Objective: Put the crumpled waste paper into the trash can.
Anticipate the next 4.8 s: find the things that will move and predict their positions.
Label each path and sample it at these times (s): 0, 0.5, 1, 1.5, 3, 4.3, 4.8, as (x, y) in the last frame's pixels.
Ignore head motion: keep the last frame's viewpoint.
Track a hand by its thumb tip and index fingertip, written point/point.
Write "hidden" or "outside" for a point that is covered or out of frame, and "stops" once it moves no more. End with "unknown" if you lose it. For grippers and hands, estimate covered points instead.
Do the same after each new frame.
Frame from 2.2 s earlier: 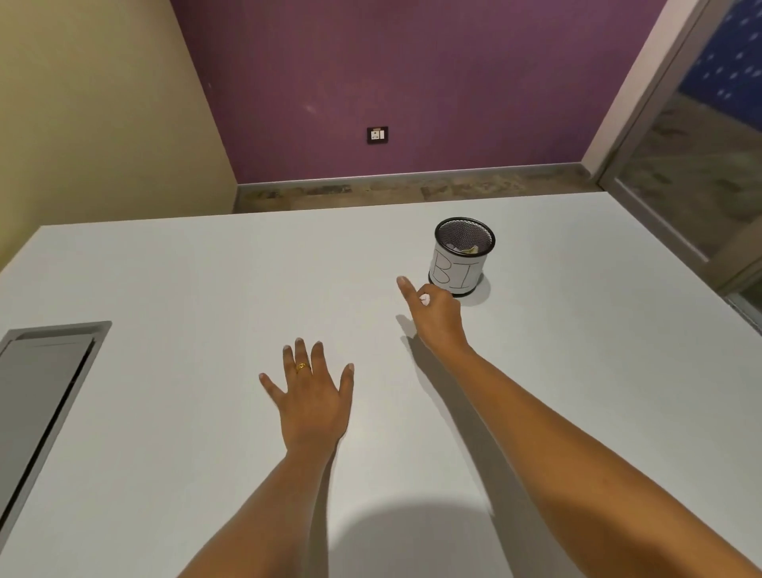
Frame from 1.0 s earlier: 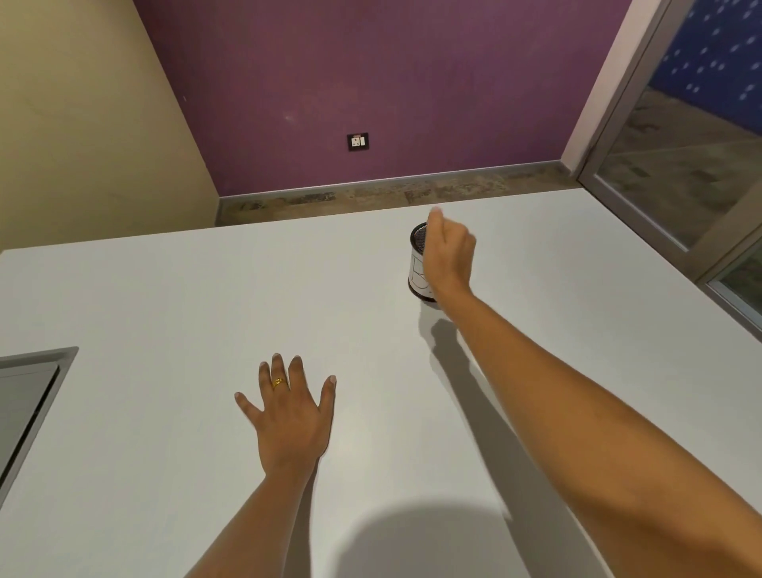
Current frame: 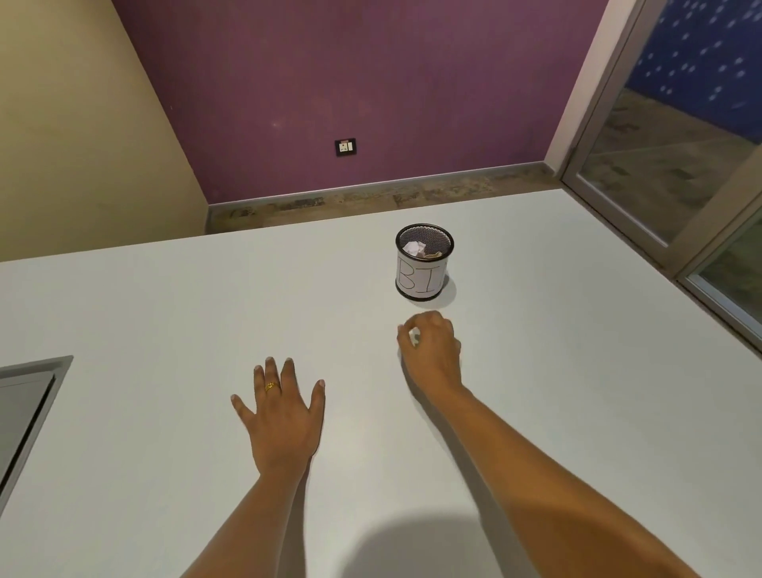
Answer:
white crumpled paper ball: hidden hidden outside outside hidden hidden (423, 244)
left hand: (317, 383)/(286, 366) (315, 501)/(284, 444) outside outside outside (318, 425)/(311, 408) (317, 427)/(311, 405)
right hand: (403, 325)/(405, 333) (407, 462)/(419, 417) outside/(387, 571) outside outside (429, 218)/(435, 261) (428, 219)/(421, 227)

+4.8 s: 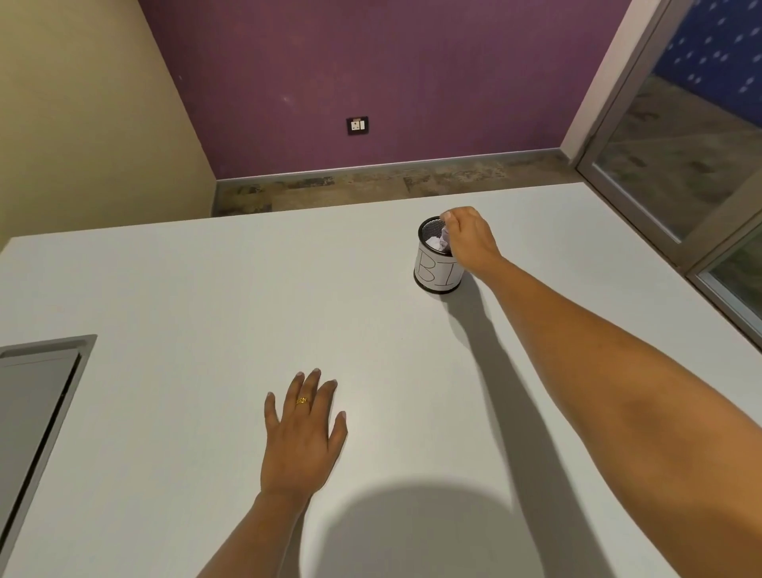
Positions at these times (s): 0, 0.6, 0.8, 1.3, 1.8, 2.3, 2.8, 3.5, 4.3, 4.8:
beige crumpled paper ball: outside outside outside outside outside outside outside outside (296, 429) (429, 326)
left hand: (337, 414)/(330, 391) (329, 440)/(323, 406) (317, 482)/(310, 449) outside outside outside outside outside (271, 512)/(261, 490) (363, 397)/(341, 383)
right hand: (453, 212)/(445, 219) (436, 360)/(428, 364) (422, 429)/(415, 412) outside/(262, 550) outside outside outside outside (318, 446)/(378, 500) (411, 313)/(430, 341)

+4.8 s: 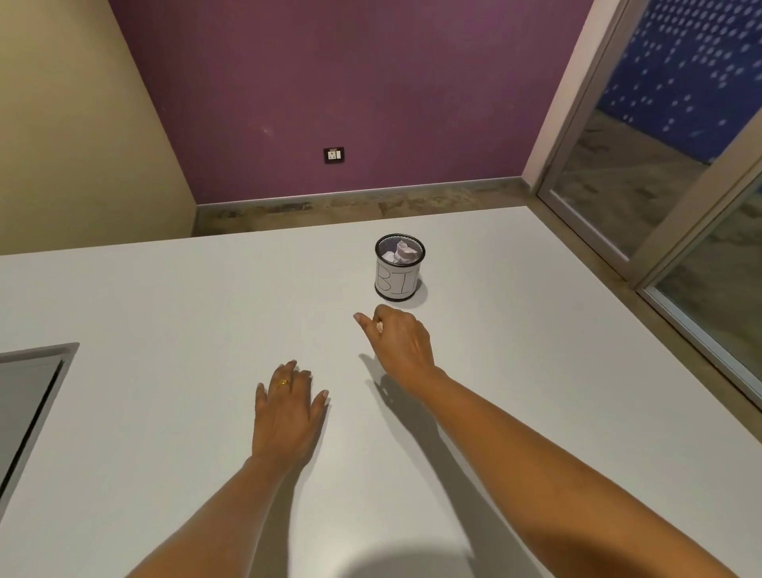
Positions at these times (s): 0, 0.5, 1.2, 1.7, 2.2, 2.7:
beige crumpled paper ball: (380, 325) (410, 238) (392, 260) hidden hidden hidden
left hand: (323, 388)/(305, 380) (323, 364)/(306, 348) (326, 360)/(307, 350) (329, 353)/(309, 355) (329, 357)/(309, 353) (326, 359)/(308, 357)
right hand: (362, 312)/(379, 336) (413, 245)/(409, 222) (402, 254)/(399, 248) (401, 254)/(402, 245) (397, 254)/(399, 246) (392, 256)/(400, 246)

